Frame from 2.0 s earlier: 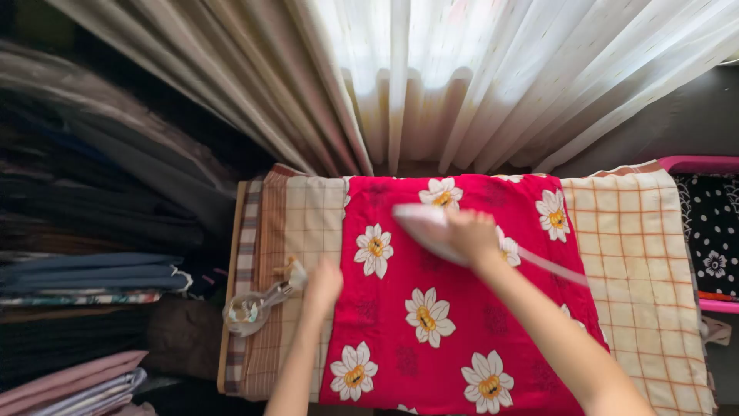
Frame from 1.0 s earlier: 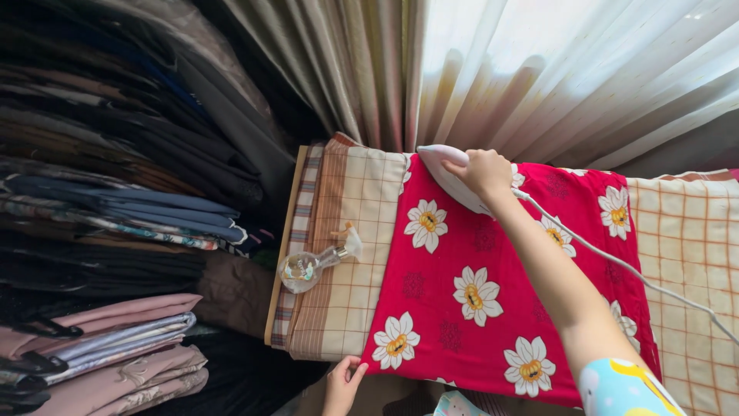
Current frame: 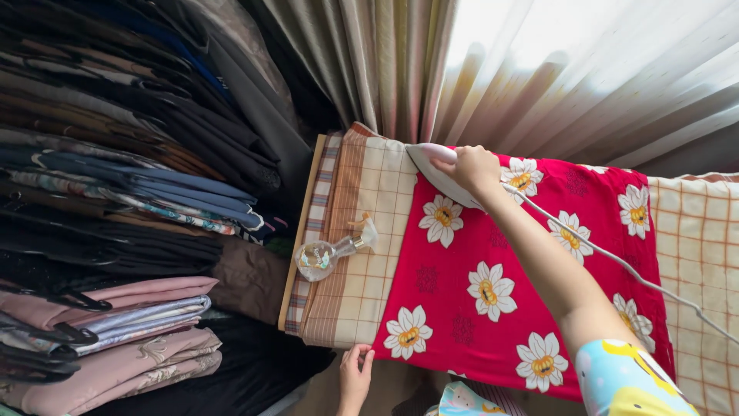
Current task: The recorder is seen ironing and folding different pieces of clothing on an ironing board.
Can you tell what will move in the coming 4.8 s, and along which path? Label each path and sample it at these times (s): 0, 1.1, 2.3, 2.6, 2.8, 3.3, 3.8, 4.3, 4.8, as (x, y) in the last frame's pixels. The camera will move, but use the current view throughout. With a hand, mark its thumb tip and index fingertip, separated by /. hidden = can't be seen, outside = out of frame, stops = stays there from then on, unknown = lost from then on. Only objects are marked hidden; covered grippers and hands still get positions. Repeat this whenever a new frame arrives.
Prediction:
white and pink iron: (450, 174) (449, 206) (450, 192) (451, 197) (450, 257) (444, 307) (455, 165) (503, 369) (530, 186)
left hand: (372, 352)/(369, 350) (369, 351)/(367, 349) (370, 353)/(358, 351) (371, 352)/(357, 350) (370, 352)/(357, 350) (355, 307)/(352, 303) (354, 305)/(357, 294) (366, 297)/(371, 291) (408, 267)/(403, 264)
right hand: (431, 163)/(453, 160) (435, 199)/(463, 198) (435, 188)/(463, 184) (432, 186)/(457, 188) (429, 257)/(459, 260) (423, 319)/(445, 312) (440, 151)/(466, 153) (504, 389)/(507, 386) (535, 171)/(541, 176)

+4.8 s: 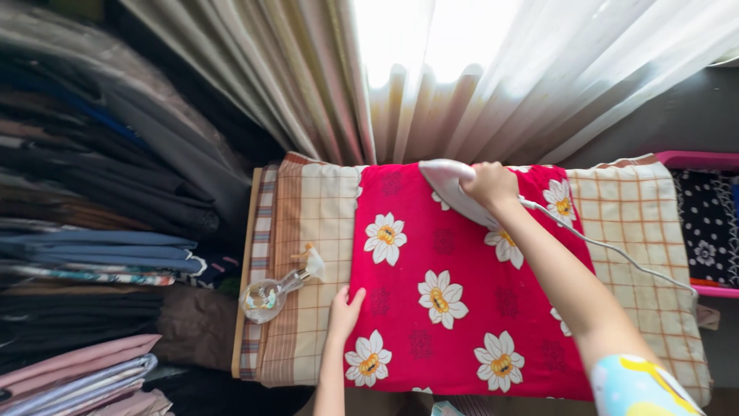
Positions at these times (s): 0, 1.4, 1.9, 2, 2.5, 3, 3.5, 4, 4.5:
white and pink iron: (463, 192) (557, 336) (591, 320) (593, 311) (573, 234) (584, 284) (587, 240) (564, 390) (560, 241)
red dress with white flowers: (468, 280) (480, 277) (494, 282) (494, 279) (493, 289) stops
left hand: (362, 289)/(359, 286) (570, 249)/(586, 234) (558, 228)/(559, 209) (546, 207)/(548, 191) (570, 138)/(588, 114) (367, 193)/(351, 193) (384, 242)/(372, 231) (369, 301)/(366, 307) (366, 328)/(363, 330)
right hand: (465, 177)/(472, 181) (535, 337)/(553, 341) (591, 316)/(603, 332) (592, 306)/(605, 320) (577, 221)/(591, 230) (589, 271)/(598, 274) (587, 217)/(599, 223) outside/(566, 408) (553, 222)/(575, 225)

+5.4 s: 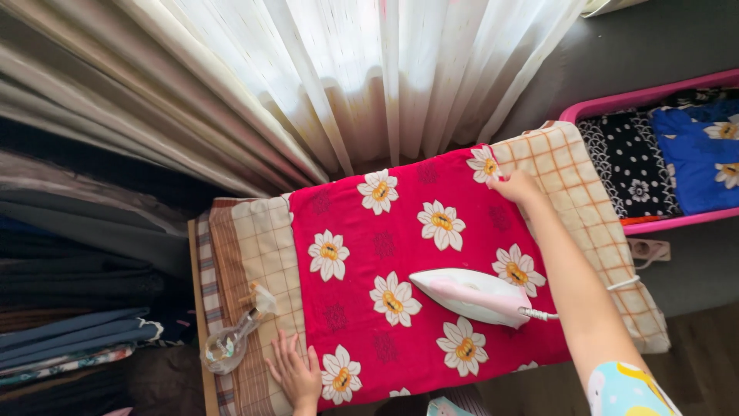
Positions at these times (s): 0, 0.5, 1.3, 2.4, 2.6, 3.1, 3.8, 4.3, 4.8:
white and pink iron: (473, 296) (473, 296) (473, 296) (479, 164) (477, 178) (481, 333) (436, 219) (418, 297) (365, 197)
red dress with white flowers: (421, 275) (424, 274) (421, 256) stops
left hand: (310, 347)/(292, 333) (308, 350)/(292, 336) (301, 179)/(308, 181) (264, 175)/(268, 186) (273, 179)/(260, 174) (315, 268)/(304, 269) (314, 332)/(318, 338) (320, 346)/(315, 349) (322, 377)/(317, 380)
right hand: (489, 185)/(505, 185) (497, 147)/(490, 149) (527, 255)/(522, 250) (467, 139)/(491, 143) (463, 161)/(486, 163) (460, 364)/(478, 347) (412, 215)/(436, 204) (400, 319)/(421, 306) (341, 199)/(366, 182)

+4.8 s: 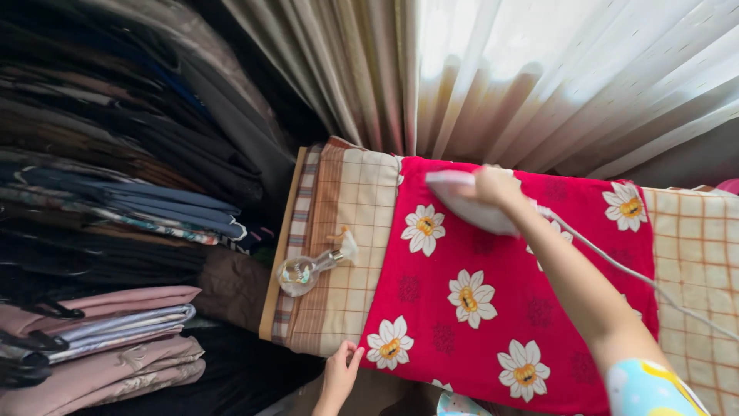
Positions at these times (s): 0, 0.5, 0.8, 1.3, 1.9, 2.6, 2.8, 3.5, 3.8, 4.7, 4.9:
white and pink iron: (471, 200) (429, 329) (418, 256) (426, 194) (392, 296) (392, 287) (389, 251) (439, 191) (460, 209) (529, 254) (557, 213)
left hand: (361, 347)/(354, 348) (356, 359)/(345, 355) (355, 360)/(345, 360) (352, 362)/(342, 360) (349, 359)/(339, 359) (347, 356)/(339, 354) (348, 358)/(340, 355) (351, 360)/(342, 357) (348, 361)/(339, 359) (344, 367)/(336, 365) (342, 379)/(334, 372)
right hand: (451, 193)/(478, 186) (404, 354)/(424, 343) (393, 262)/(418, 256) (405, 179)/(429, 179) (373, 285)/(381, 290) (380, 267)/(384, 272) (382, 229)/(386, 237) (433, 162)/(451, 169) (445, 191)/(471, 188) (509, 241)/(532, 243) (540, 194)/(564, 198)

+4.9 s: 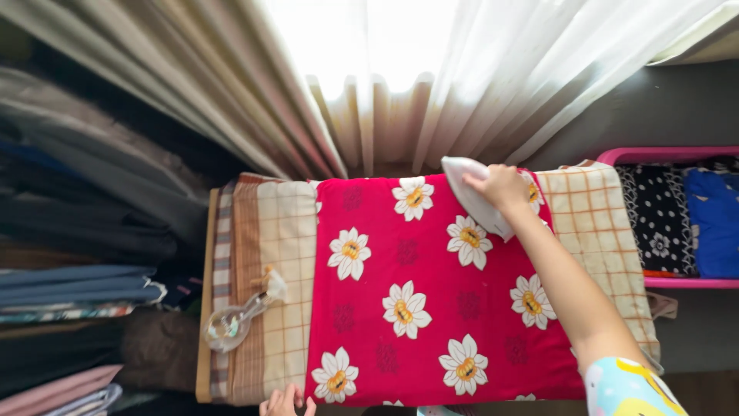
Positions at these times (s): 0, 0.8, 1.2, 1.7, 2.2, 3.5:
white and pink iron: (478, 195) (549, 284) (571, 255) (638, 261) stops
red dress with white flowers: (439, 291) (439, 291) (439, 291) (439, 291) (444, 269) (445, 293)
left hand: (311, 399)/(302, 395) (333, 285)/(314, 272) (332, 289)/(314, 275) (323, 304)/(308, 301) (315, 225)/(335, 219) (340, 339)/(316, 320)
right hand: (462, 179)/(485, 178) (540, 263)/(560, 274) (567, 226)/(585, 238) (556, 286)/(584, 281) (544, 196)/(528, 198) (566, 327)/(574, 311)

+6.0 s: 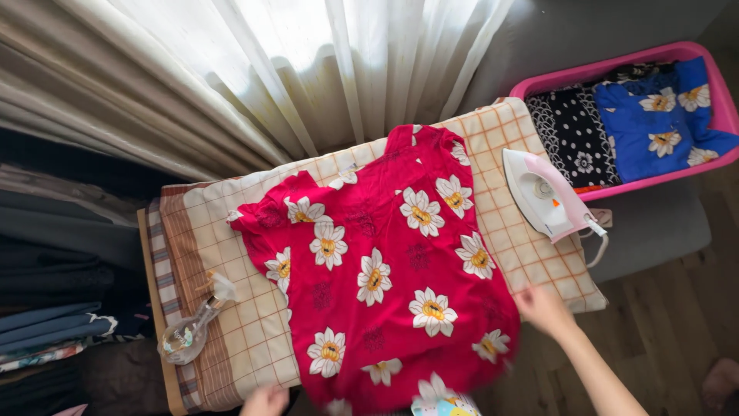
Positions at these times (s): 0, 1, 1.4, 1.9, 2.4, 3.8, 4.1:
red dress with white flowers: (387, 268) (378, 252) (380, 246) (384, 245) (389, 241) (379, 240) (379, 237)
left hand: (285, 367)/(282, 375) (429, 163)/(432, 152) (431, 145)/(434, 136) (461, 153)/(462, 142) (489, 130)/(483, 129) (404, 120)/(395, 123) (403, 122)/(392, 122)
right hand: (518, 299)/(520, 299) (449, 172)/(450, 169) (477, 214)/(478, 212) (489, 206)/(496, 213) (494, 205)/(501, 210) (471, 137)/(479, 150) (469, 125)/(478, 123)

